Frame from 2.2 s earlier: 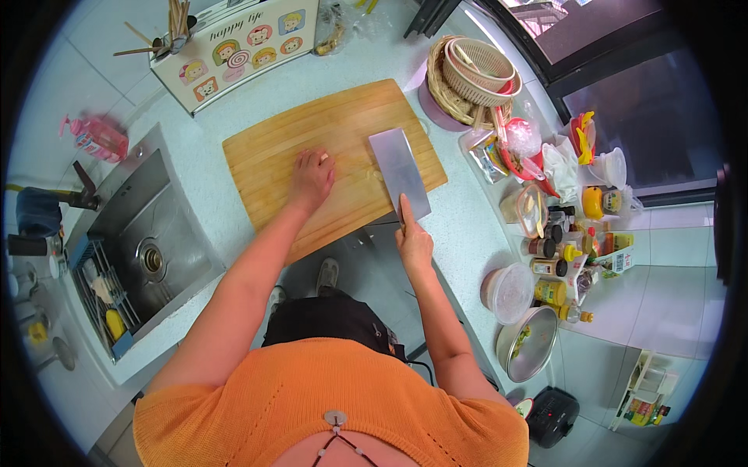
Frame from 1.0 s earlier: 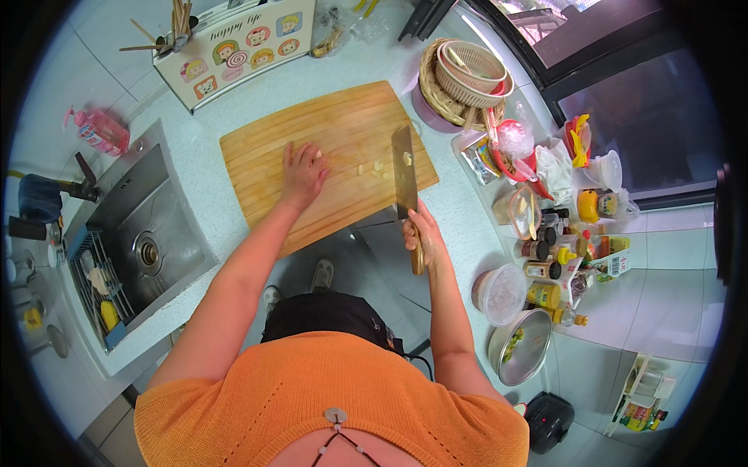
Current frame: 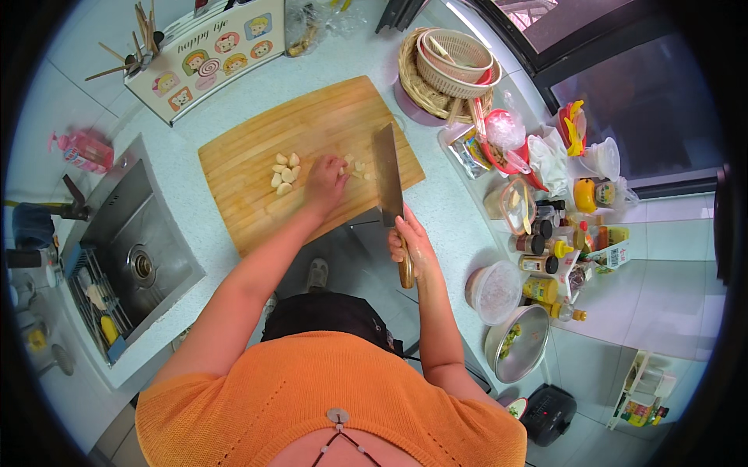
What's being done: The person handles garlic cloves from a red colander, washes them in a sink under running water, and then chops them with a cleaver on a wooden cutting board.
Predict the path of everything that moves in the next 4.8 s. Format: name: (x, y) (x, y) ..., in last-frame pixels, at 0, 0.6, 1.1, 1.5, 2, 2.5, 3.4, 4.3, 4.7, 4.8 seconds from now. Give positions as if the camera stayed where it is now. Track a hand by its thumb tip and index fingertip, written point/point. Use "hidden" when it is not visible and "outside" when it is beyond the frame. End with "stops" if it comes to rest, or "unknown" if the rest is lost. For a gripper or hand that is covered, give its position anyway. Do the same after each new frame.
cleaver with wooden handle: (390, 187) (378, 184) (371, 175) (372, 176) (373, 180) (389, 183) (388, 185) (387, 182) (380, 186) (376, 187)
left hand: (345, 177)/(344, 165) (346, 170)/(351, 159) (328, 185)/(334, 179) (328, 187)/(335, 181) (332, 183)/(335, 170) (361, 184)/(363, 160) (339, 167)/(340, 157) (345, 181)/(345, 169) (313, 174)/(310, 164) (300, 170)/(297, 164)
right hand: (397, 218)/(396, 200) (379, 223)/(389, 199) (379, 227)/(374, 193) (385, 229)/(378, 193) (387, 230)/(380, 194) (386, 229)/(396, 198) (395, 225)/(399, 203) (383, 229)/(389, 205) (377, 236)/(383, 212) (374, 235)/(380, 211)

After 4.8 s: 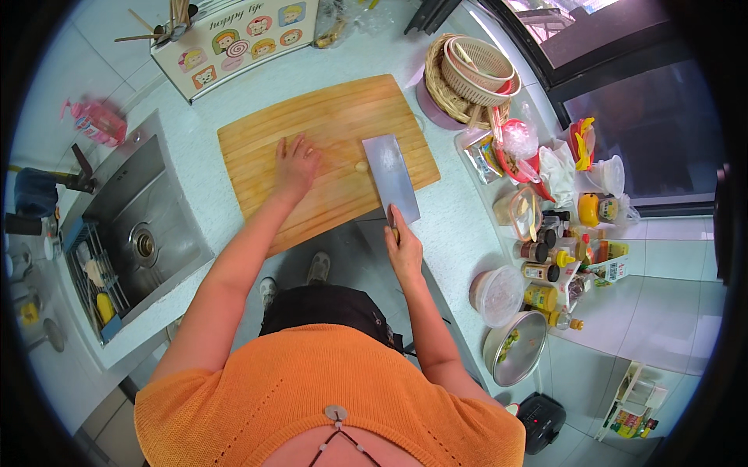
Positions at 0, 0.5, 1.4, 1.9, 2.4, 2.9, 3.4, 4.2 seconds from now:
cleaver with wooden handle: (393, 183) (370, 180) (374, 171) (372, 177) (379, 168) (366, 177) (386, 175) (400, 188)
bunch of peeled garlic cloves: (297, 152) (282, 151) stops
left hand: (318, 161)/(316, 154) (317, 164)/(317, 149) (330, 180)/(327, 160) (330, 177)/(328, 156) (328, 181)/(327, 161) (310, 176)/(311, 171) (316, 180)/(315, 175) (381, 162)/(381, 153)
right hand: (387, 231)/(395, 207) (378, 230)/(375, 195) (387, 221)/(382, 183) (385, 221)/(380, 185) (384, 218)/(389, 182) (381, 214)/(376, 193) (396, 207)/(394, 194) (412, 226)/(409, 212)

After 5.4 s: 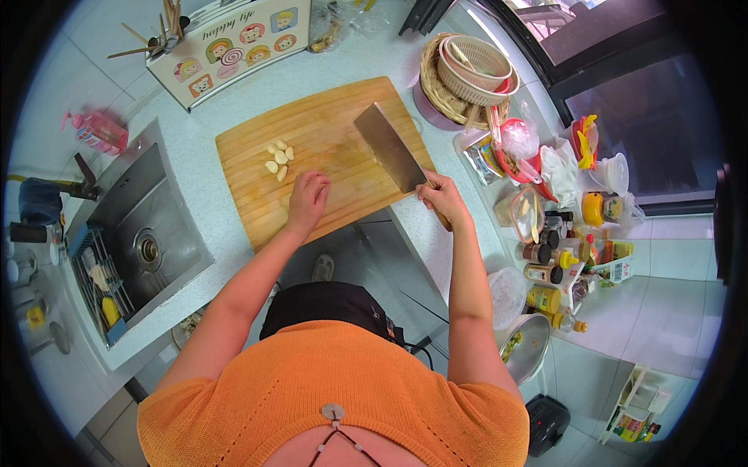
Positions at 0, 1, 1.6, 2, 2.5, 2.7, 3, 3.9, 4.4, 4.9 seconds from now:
cleaver with wooden handle: (395, 154) (375, 182) (372, 174) (366, 179) (368, 173) (367, 178) (363, 186) (356, 190) (359, 183) (365, 183)
right hand: (419, 190)/(412, 175) (388, 233)/(392, 209) (373, 232)/(381, 207) (376, 234)/(373, 207) (374, 220)/(379, 192) (370, 226)/(377, 200) (367, 234)/(373, 208) (377, 241)/(366, 207) (382, 235)/(371, 203) (385, 233)/(375, 200)

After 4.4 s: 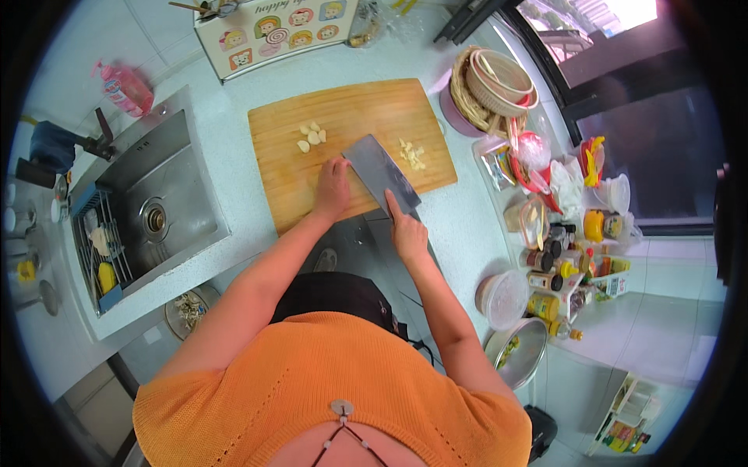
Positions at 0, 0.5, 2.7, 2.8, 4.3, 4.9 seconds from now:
cleaver with wooden handle: (382, 179) (389, 179) (378, 191) (384, 188) (436, 201) (440, 210)
left hand: (340, 182)/(346, 167) (339, 181)/(346, 166) (310, 170)/(313, 163) (311, 169)/(314, 163) (313, 152)/(308, 139) (339, 163)/(337, 152)
right hand: (398, 231)/(392, 198) (402, 229)/(398, 195) (398, 225)/(390, 211) (403, 222)/(396, 208) (444, 239)/(441, 231) (443, 246)/(440, 230)

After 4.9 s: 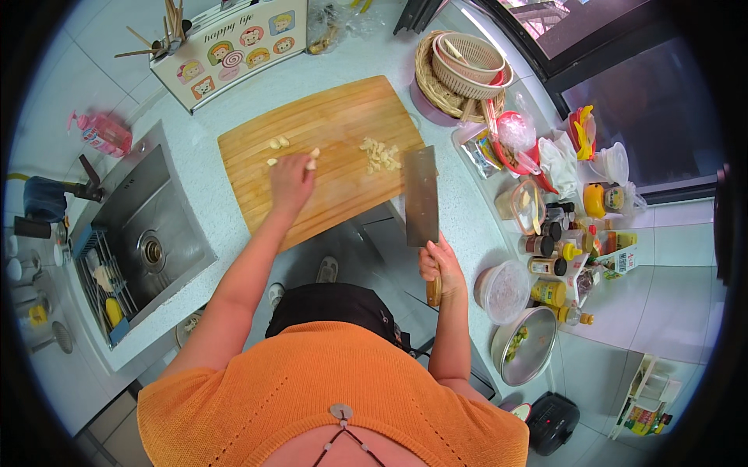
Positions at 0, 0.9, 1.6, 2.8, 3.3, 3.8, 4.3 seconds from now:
cleaver with wooden handle: (422, 204) (379, 197) (358, 191) (364, 191) (367, 191) (368, 196) (388, 175)
left hand: (313, 170)/(309, 160) (316, 155)/(321, 144) (315, 192)/(307, 167) (316, 196)/(311, 169) (315, 193)/(309, 170) (310, 194)/(307, 169) (309, 192)/(307, 167)
right hand: (429, 242)/(425, 225) (382, 243)/(391, 214) (377, 240)/(366, 205) (383, 237)/(374, 205) (391, 238)/(381, 204) (382, 242)/(378, 217) (400, 207)/(397, 199)

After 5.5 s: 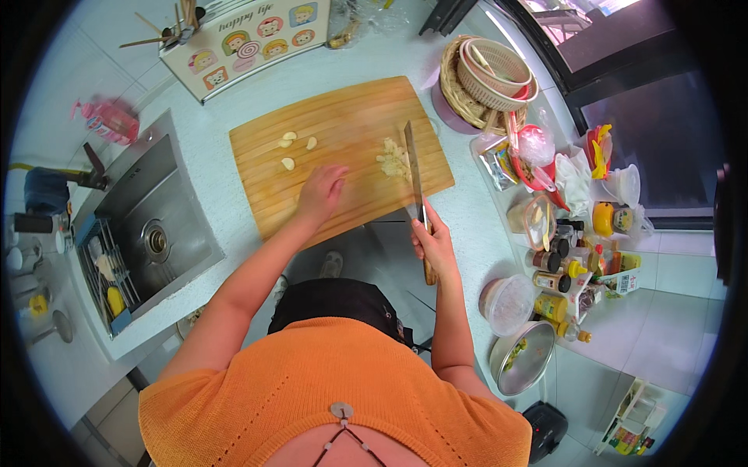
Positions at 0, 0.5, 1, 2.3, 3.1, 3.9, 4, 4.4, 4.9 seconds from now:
cleaver with wooden handle: (416, 181) (368, 196) (385, 192) (366, 184) (369, 185) (368, 173) (364, 184) stops
peeled garlic clove: (288, 163) (289, 163) (338, 173) hidden hidden hidden hidden hidden (345, 150)
left hand: (340, 184)/(345, 170) (286, 174)/(286, 158) (337, 178)/(333, 171) (321, 190)/(321, 166) (313, 192)/(311, 163) stops
right hand: (414, 222)/(421, 198) (380, 239)/(382, 213) (390, 241)/(396, 213) (384, 237)/(377, 199) (390, 236)/(380, 198) (390, 230)/(380, 194) (389, 233)/(380, 197) (389, 232)/(383, 199) (380, 226)/(377, 216)

